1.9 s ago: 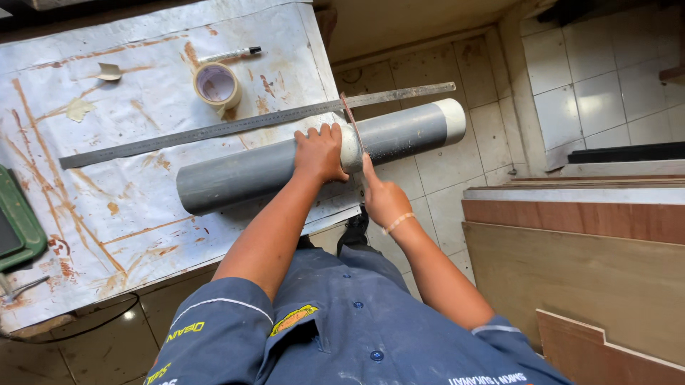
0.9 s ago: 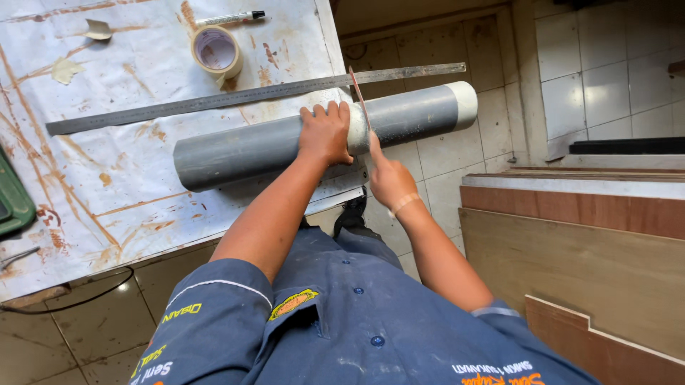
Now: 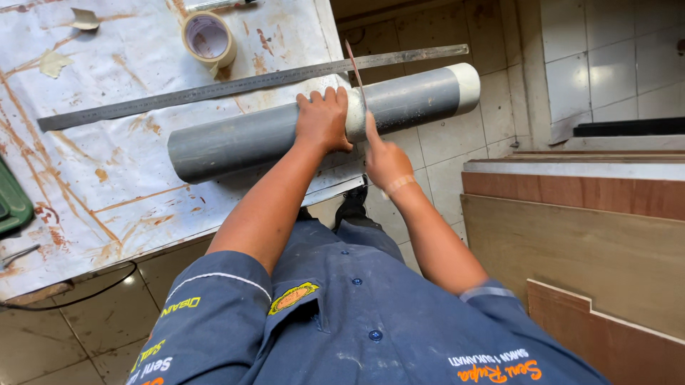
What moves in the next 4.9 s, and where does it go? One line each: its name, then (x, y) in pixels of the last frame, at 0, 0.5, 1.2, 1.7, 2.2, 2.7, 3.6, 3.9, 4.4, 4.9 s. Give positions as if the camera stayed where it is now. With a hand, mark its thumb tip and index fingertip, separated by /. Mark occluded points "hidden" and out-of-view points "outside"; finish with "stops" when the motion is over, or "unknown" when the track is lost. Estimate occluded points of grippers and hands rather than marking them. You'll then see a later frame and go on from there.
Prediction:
small hand saw with reddish blade: (363, 96) (360, 83) (372, 124) (369, 120) (368, 103) (361, 94) (373, 130) (372, 128) (368, 107) (373, 123)
right hand: (373, 151)/(368, 113) (371, 130)/(367, 97) (383, 179)/(378, 143) (377, 175)/(372, 137) (379, 152)/(374, 117) (373, 143)/(366, 108) (384, 155)/(373, 173) (380, 153)/(375, 175) (377, 133)/(374, 160) (381, 154)/(376, 183)

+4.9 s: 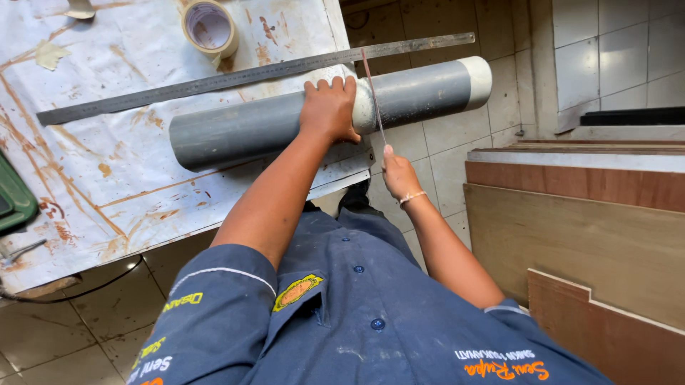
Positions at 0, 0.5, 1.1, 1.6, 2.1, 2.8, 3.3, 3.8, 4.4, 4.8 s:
small hand saw with reddish blade: (379, 117) (376, 106) (373, 99) (377, 117) (371, 87) (376, 109) (373, 85) (373, 89) (374, 85) (370, 74)
left hand: (355, 140)/(347, 80) (355, 140)/(349, 79) (353, 139)/(346, 79) (352, 141)/(348, 81) (353, 142)/(349, 81) (355, 137)/(350, 77) (355, 143)/(353, 82) (355, 142)/(376, 82) (354, 141)/(372, 73) (351, 140)/(353, 78)
right hand: (387, 149)/(381, 178) (383, 135)/(376, 169) (382, 130)/(373, 163) (383, 147)/(378, 178) (378, 115)/(372, 146) (381, 137)/(377, 169) (381, 112)/(376, 144) (383, 133)/(384, 117) (380, 134)/(382, 101) (378, 125)/(375, 87)

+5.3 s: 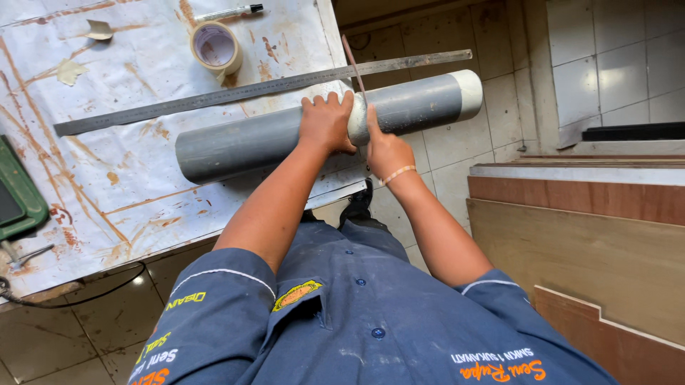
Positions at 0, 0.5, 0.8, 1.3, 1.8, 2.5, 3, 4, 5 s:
small hand saw with reddish blade: (364, 94) (367, 111) (364, 94) (367, 112) (369, 117) (366, 110) (368, 114) (364, 102) (369, 115)
right hand: (375, 142)/(369, 108) (380, 162)/(372, 127) (375, 137)/(369, 106) (380, 163)/(373, 125) (384, 169)/(374, 133) (378, 157)/(370, 121) (383, 163)/(374, 129) (380, 145)/(369, 114) (384, 162)/(374, 128)

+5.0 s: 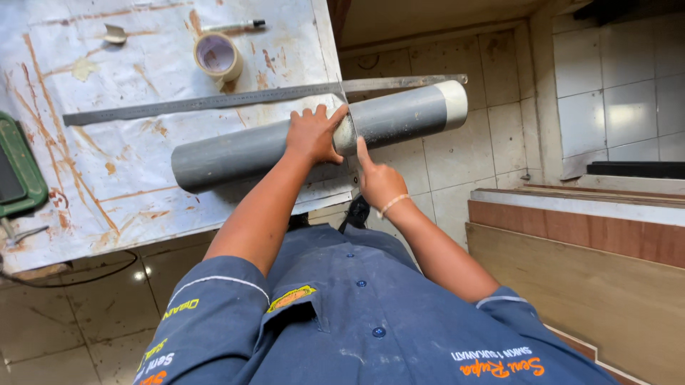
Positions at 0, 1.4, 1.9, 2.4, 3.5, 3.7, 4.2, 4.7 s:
small hand saw with reddish blade: (354, 127) (349, 103) (356, 120) (364, 142) (403, 100) (379, 109) (385, 108) (362, 119)
left hand: (340, 160)/(345, 107) (340, 163)/(349, 109) (340, 166)/(349, 114) (339, 164)/(346, 114) (336, 166)/(325, 113) (333, 166)/(324, 112) (329, 165)/(340, 115) (341, 155)/(349, 105)
right hand: (366, 173)/(359, 140) (357, 145)/(353, 112) (368, 167)/(362, 132) (380, 188)/(369, 153) (393, 102)/(378, 107) (360, 125)/(346, 136) (380, 117)/(374, 132) (378, 166)/(373, 139)

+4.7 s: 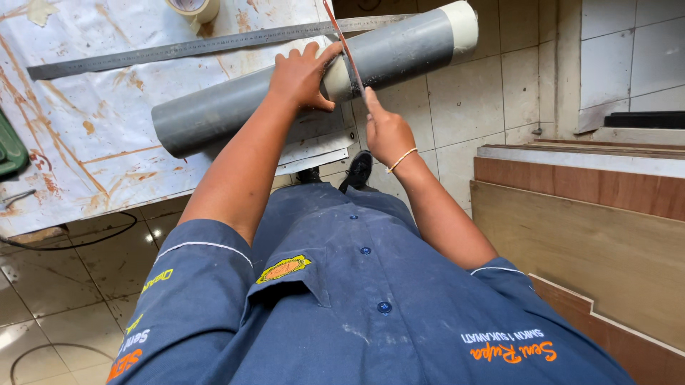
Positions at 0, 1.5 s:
small hand saw with reddish blade: (353, 66) (342, 51)
right hand: (372, 120)/(366, 89) (360, 104)/(353, 68)

